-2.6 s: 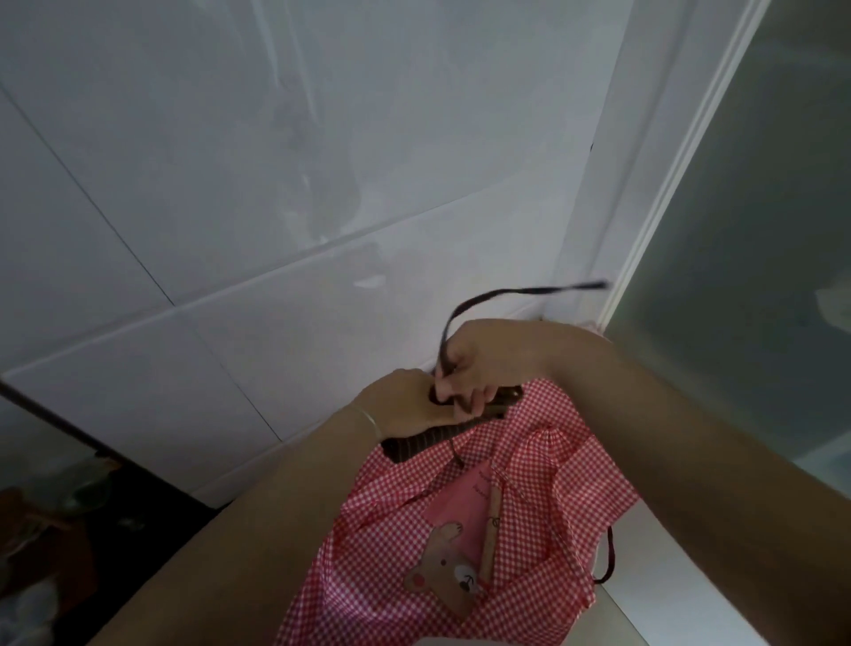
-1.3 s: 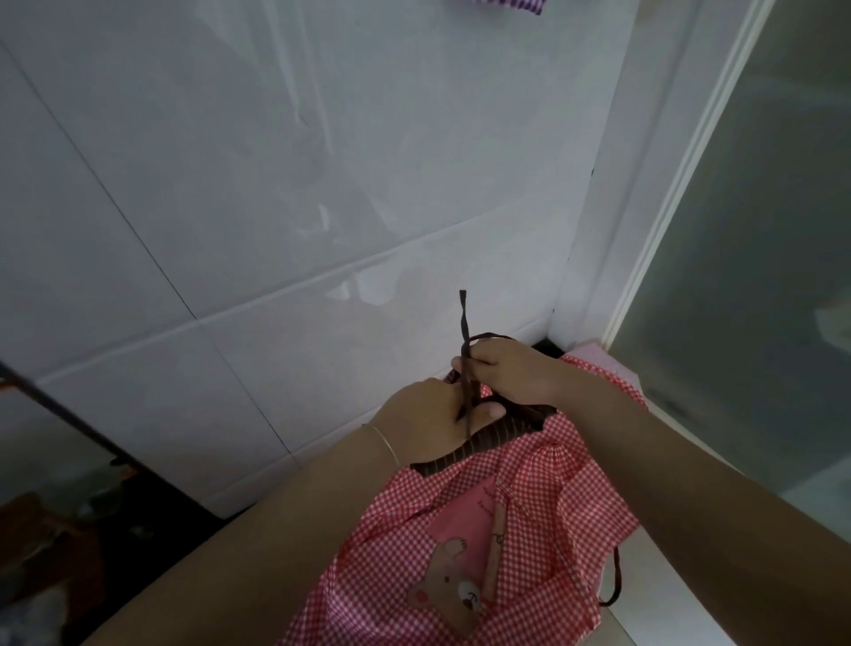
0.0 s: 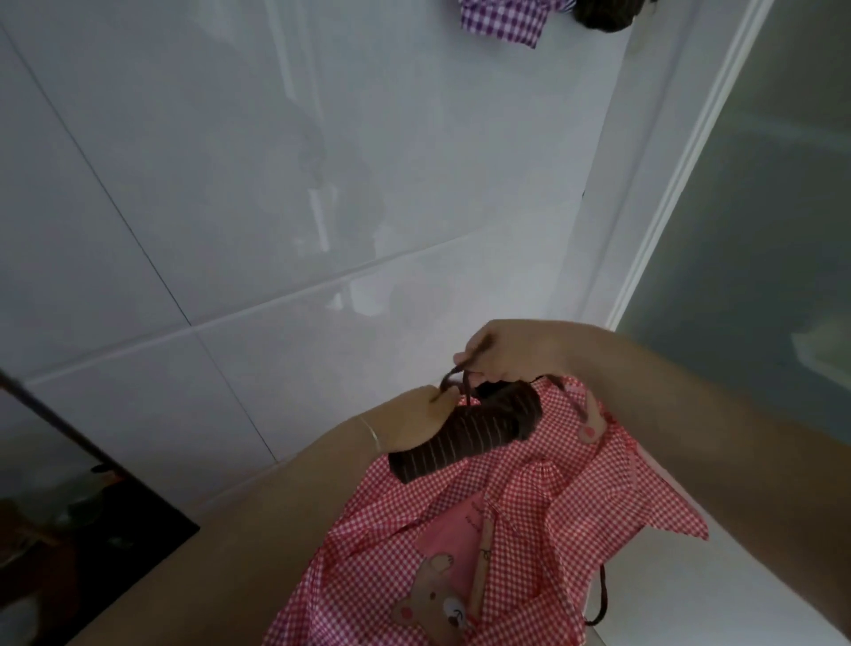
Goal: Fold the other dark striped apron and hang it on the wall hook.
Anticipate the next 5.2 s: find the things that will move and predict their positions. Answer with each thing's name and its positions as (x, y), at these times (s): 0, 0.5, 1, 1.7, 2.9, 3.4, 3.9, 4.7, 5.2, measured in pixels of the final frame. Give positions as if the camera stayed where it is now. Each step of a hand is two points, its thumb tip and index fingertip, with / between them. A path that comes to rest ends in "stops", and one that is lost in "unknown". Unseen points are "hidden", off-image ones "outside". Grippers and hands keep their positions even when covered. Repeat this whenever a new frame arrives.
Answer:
dark brown striped apron: (465, 432) (438, 376) (406, 477) (447, 614) (443, 571) (441, 573) (441, 569) (442, 557) (441, 557)
left hand: (459, 385)/(450, 427) (401, 347)/(441, 386) unknown
right hand: (456, 364)/(476, 387) (444, 388)/(445, 393) (438, 472)/(414, 440) (446, 604)/(437, 593) (451, 553)/(458, 540) (460, 542)/(453, 528) (462, 545)/(470, 541) (462, 546)/(461, 544) (458, 538)/(450, 535)

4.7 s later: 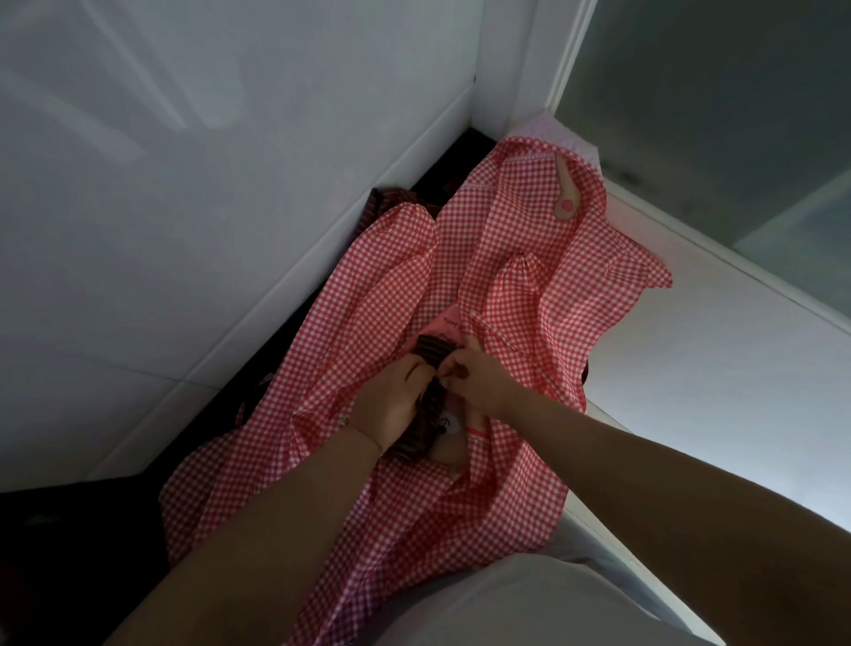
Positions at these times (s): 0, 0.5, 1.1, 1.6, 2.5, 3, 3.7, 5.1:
dark brown striped apron: (424, 397) (424, 398) (424, 400) (424, 392) (418, 408) (412, 413) (413, 409) (417, 406)
left hand: (426, 389)/(431, 380) (419, 382)/(425, 377) (420, 383)/(419, 382) (408, 381)/(408, 388) (426, 366)/(417, 384) (408, 387)/(410, 400) (411, 396)/(412, 391) (401, 394)/(396, 401)
right hand: (443, 379)/(440, 376) (437, 374)/(427, 373) (428, 373)/(438, 380) (444, 379)/(453, 390) (444, 368)/(442, 377) (413, 388)/(411, 371) (420, 397)/(415, 394) (433, 385)/(430, 374)

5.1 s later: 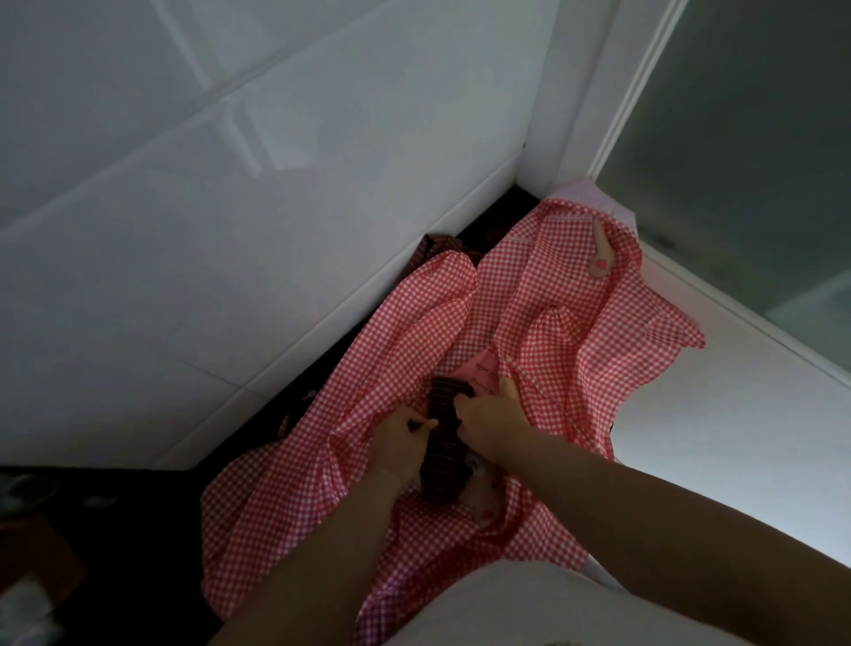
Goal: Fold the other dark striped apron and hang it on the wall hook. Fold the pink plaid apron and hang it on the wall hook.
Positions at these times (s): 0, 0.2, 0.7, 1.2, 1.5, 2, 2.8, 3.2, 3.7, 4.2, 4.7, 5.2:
dark brown striped apron: (447, 437) (441, 407) (468, 296) (390, 65) hidden hidden hidden hidden hidden hidden hidden hidden
pink plaid apron: (455, 406) (455, 406) (455, 406) (455, 406) (455, 406) (455, 406) (455, 406) (455, 406) (455, 406) (468, 438) (482, 459) (477, 480)
left hand: (432, 423)/(429, 430) (444, 396)/(437, 403) (446, 292)/(449, 276) (313, 40)/(306, 23) unknown
right hand: (463, 418)/(461, 407) (446, 375)/(458, 386) (474, 256)/(437, 271) outside unknown

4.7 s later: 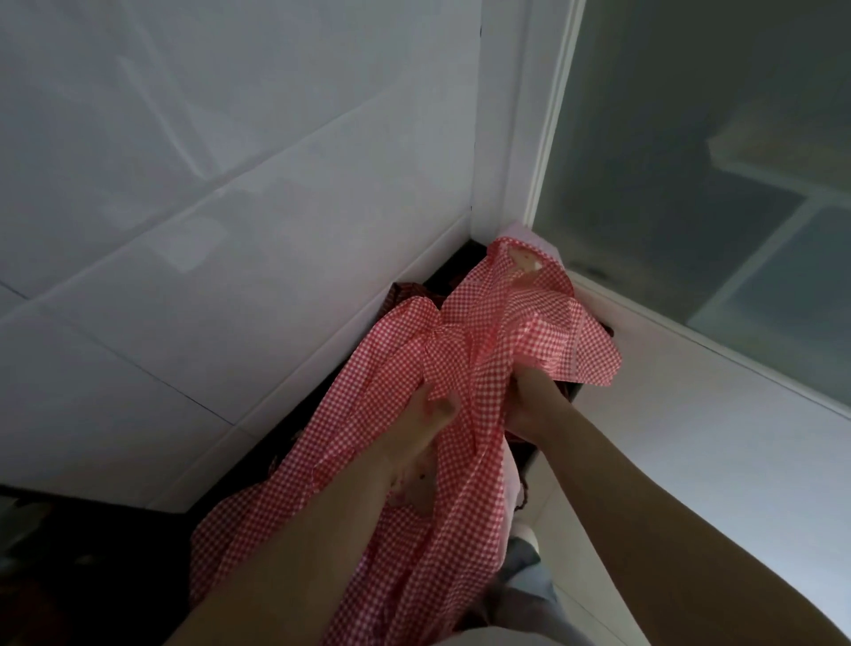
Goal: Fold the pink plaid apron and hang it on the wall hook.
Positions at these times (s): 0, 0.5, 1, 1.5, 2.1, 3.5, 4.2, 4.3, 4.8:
pink plaid apron: (432, 433) (416, 503) (373, 605) outside outside (759, 498) (698, 470) (684, 463) (779, 526)
left hand: (464, 401)/(454, 383) (449, 487)/(448, 475) (438, 373)/(421, 344) (421, 416)/(423, 413) (513, 401)/(499, 412) (509, 302)/(502, 309) (505, 239)/(499, 250) (503, 233)/(503, 231) (590, 237)/(585, 271)
right hand: (504, 356)/(480, 357) (537, 277)/(521, 282) (437, 449)/(427, 452) (512, 359)/(548, 316) (571, 326)/(565, 303) (570, 261)/(558, 253) (620, 250)/(616, 257) (649, 238)/(639, 227) (631, 279)/(595, 250)

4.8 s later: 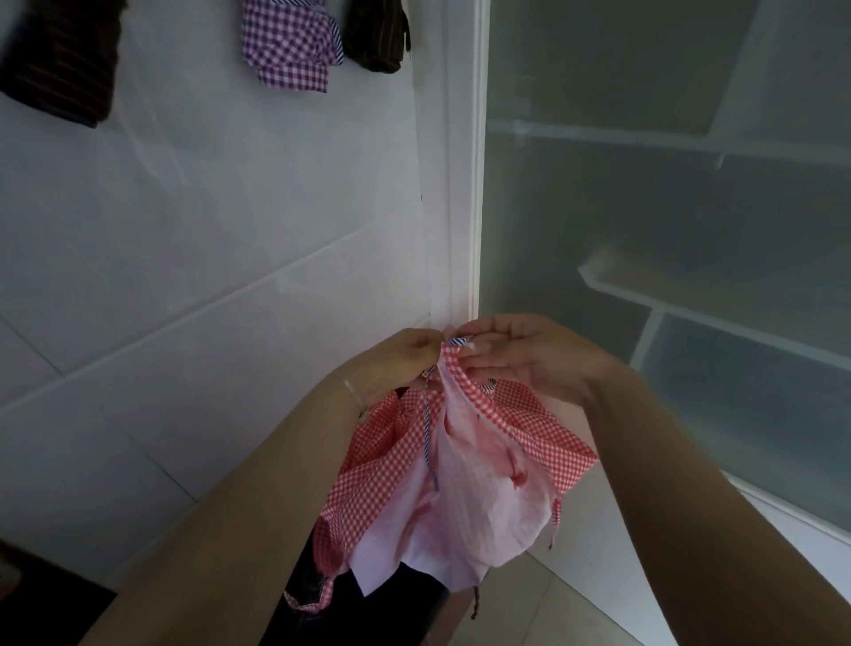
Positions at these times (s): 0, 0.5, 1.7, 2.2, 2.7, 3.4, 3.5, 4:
left hand: (458, 334)/(466, 358) (486, 359)/(491, 352) (482, 309)/(472, 340) (446, 341)/(434, 360) (393, 303)/(377, 325) (448, 373)/(447, 378) (444, 368)/(437, 379) (429, 356)/(436, 355)
right hand: (471, 360)/(451, 342) (464, 345)/(469, 347) (484, 349)/(481, 360) (474, 332)/(487, 345) (475, 316)/(475, 321) (463, 325)/(453, 336) (462, 328)/(451, 335) (449, 327)/(439, 331)

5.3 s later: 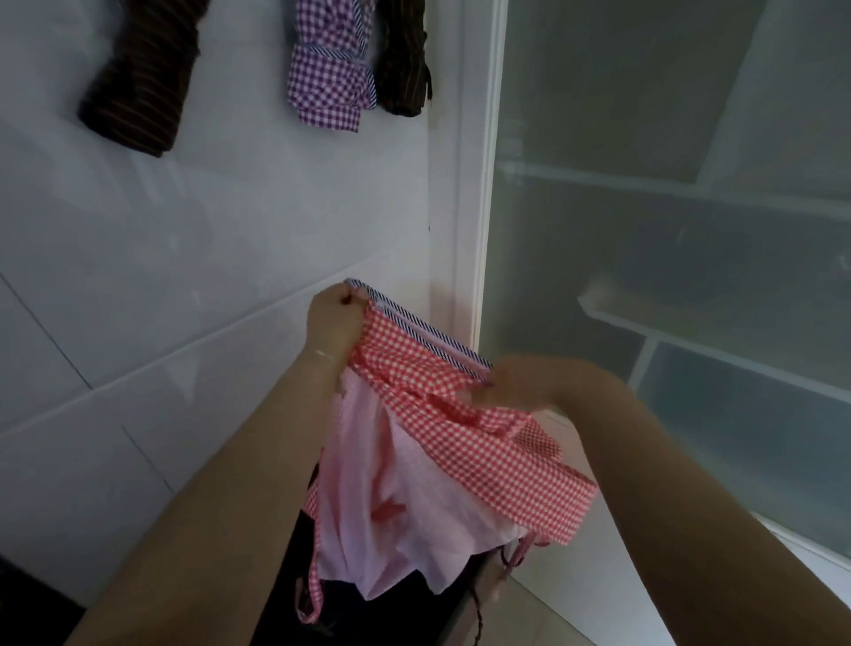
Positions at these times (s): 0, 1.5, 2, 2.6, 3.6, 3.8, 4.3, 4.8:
pink plaid apron: (432, 453) (539, 471) (544, 467) (570, 464) (584, 465) (573, 476) (575, 471) (562, 483)
left hand: (364, 293)/(369, 310) (517, 295)/(523, 307) (523, 311)/(508, 313) (598, 405)/(586, 408) (528, 409)/(522, 425) (502, 416)/(499, 425) (485, 433)/(492, 442) (466, 419)/(462, 450)
right hand: (452, 393)/(479, 402) (513, 288)/(523, 311) (530, 291)/(540, 309) (582, 271)/(586, 281) (745, 339)/(734, 350) (722, 323)/(710, 331) (687, 309)/(678, 322) (669, 342)/(666, 349)

